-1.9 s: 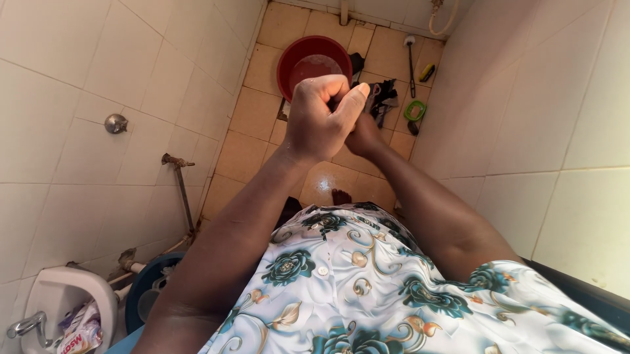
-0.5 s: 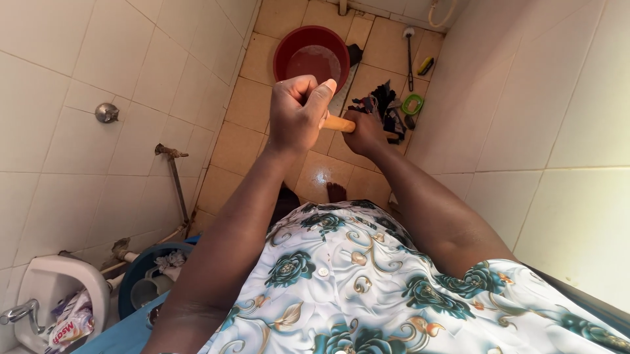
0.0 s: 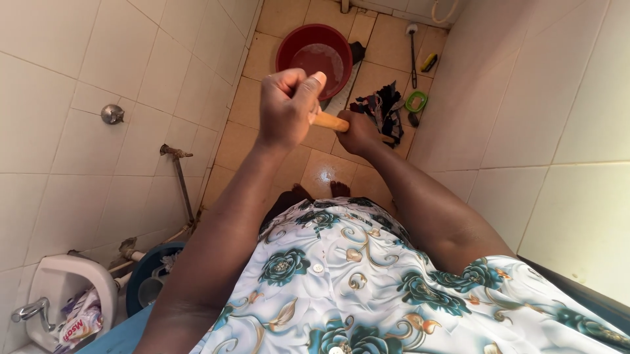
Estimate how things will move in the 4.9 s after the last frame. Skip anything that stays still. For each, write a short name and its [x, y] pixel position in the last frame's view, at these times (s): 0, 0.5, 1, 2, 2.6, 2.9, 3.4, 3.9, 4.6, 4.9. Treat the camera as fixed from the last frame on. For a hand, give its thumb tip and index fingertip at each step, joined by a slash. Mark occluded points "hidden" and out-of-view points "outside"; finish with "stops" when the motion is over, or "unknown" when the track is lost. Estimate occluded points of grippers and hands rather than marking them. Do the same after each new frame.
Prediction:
rag mop with wooden handle: [354, 124] [351, 127] [358, 116] [379, 131] [404, 147] [409, 152] [420, 170] [397, 152] [384, 131] [390, 132]
left hand: [318, 72]/[303, 104] [342, 92]/[310, 115] [370, 91]/[342, 105] [407, 144]/[403, 142] [418, 145]/[413, 135] [413, 156]/[404, 156] [366, 212]/[396, 155] [396, 170]/[404, 151] [415, 142]/[418, 136] [410, 145]/[413, 128]
right hand: [334, 129]/[337, 128] [329, 134]/[334, 130] [327, 125]/[331, 108] [379, 121]/[371, 119] [390, 148]/[388, 144] [386, 159]/[390, 169] [401, 155]/[402, 171] [391, 146]/[389, 163] [386, 123]/[383, 138] [376, 126]/[381, 138]

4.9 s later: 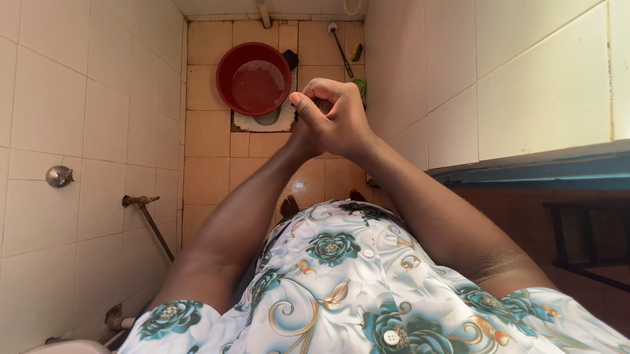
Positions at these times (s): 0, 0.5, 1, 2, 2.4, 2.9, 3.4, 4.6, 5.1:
rag mop with wooden handle: [315, 108] [315, 114] [318, 113] [317, 116] [312, 124] [307, 123] [295, 136] [270, 141] [267, 142]
left hand: [341, 118]/[338, 102] [348, 115]/[346, 112] [342, 121]/[344, 119] [345, 129]/[343, 121] [335, 126]/[334, 122] [331, 126]/[331, 115] [312, 134]/[314, 123] [287, 139]/[285, 132] [279, 134]/[276, 122]
right hand: [294, 101]/[304, 112] [299, 105]/[310, 113] [299, 111]/[306, 116] [293, 102]/[304, 114] [288, 109]/[299, 112] [281, 103]/[293, 113] [269, 112]/[279, 119] [262, 113]/[269, 118] [247, 123]/[262, 133]

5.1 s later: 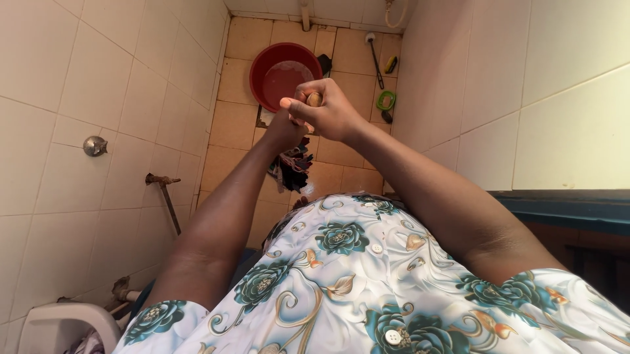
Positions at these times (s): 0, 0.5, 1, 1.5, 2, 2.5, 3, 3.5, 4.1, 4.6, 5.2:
rag mop with wooden handle: [297, 130] [299, 133] [302, 137] [312, 134] [306, 134] [300, 134] [274, 152] [246, 136] [238, 157] [250, 160] [256, 167]
left hand: [308, 124]/[308, 112] [319, 105]/[317, 106] [319, 109]/[321, 111] [336, 106]/[332, 99] [322, 115]/[319, 115] [318, 118]/[317, 119] [285, 142]/[283, 137] [276, 142]/[267, 137] [240, 169]/[259, 165] [284, 174]/[286, 174] [291, 174]/[292, 175]
right hand: [283, 107]/[296, 119] [284, 94]/[297, 114] [280, 117]/[298, 125] [289, 99]/[318, 114] [287, 110]/[305, 120] [305, 113]/[311, 118] [258, 149]/[258, 142] [218, 139]/[256, 143] [217, 199]/[247, 187] [238, 192]/[261, 185] [257, 189]/[277, 183]

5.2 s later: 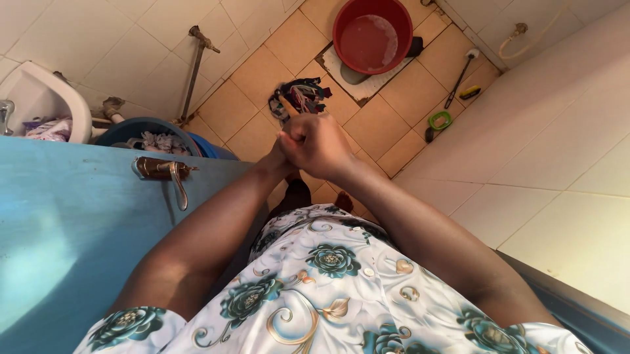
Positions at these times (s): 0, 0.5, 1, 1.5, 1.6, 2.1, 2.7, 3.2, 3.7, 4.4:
rag mop with wooden handle: [292, 113] [288, 122] [287, 122] [283, 126] [281, 131] [279, 136] [271, 160] [268, 168] [258, 174] [250, 170]
left hand: [315, 140]/[314, 141] [307, 145]/[307, 137] [310, 144]/[307, 142] [309, 149]/[307, 147] [305, 150]/[305, 147] [301, 145]/[303, 145] [294, 168]/[293, 170] [292, 178]/[292, 173] [287, 173]/[284, 177] [282, 180]/[281, 175]
right hand: [282, 137]/[304, 144] [268, 152]/[286, 157] [271, 148]/[291, 154] [269, 157]/[289, 163] [265, 168]/[286, 173] [264, 175]/[283, 176] [253, 212]/[271, 212] [248, 213]/[268, 216] [235, 221]/[253, 223] [229, 210]/[248, 214]

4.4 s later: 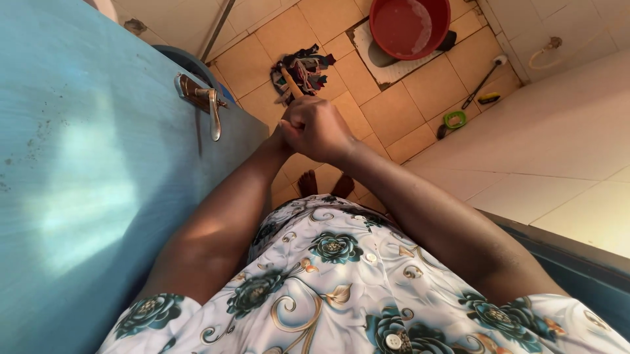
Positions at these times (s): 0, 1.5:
left hand: [320, 118]/[319, 115] [307, 125]/[315, 125]

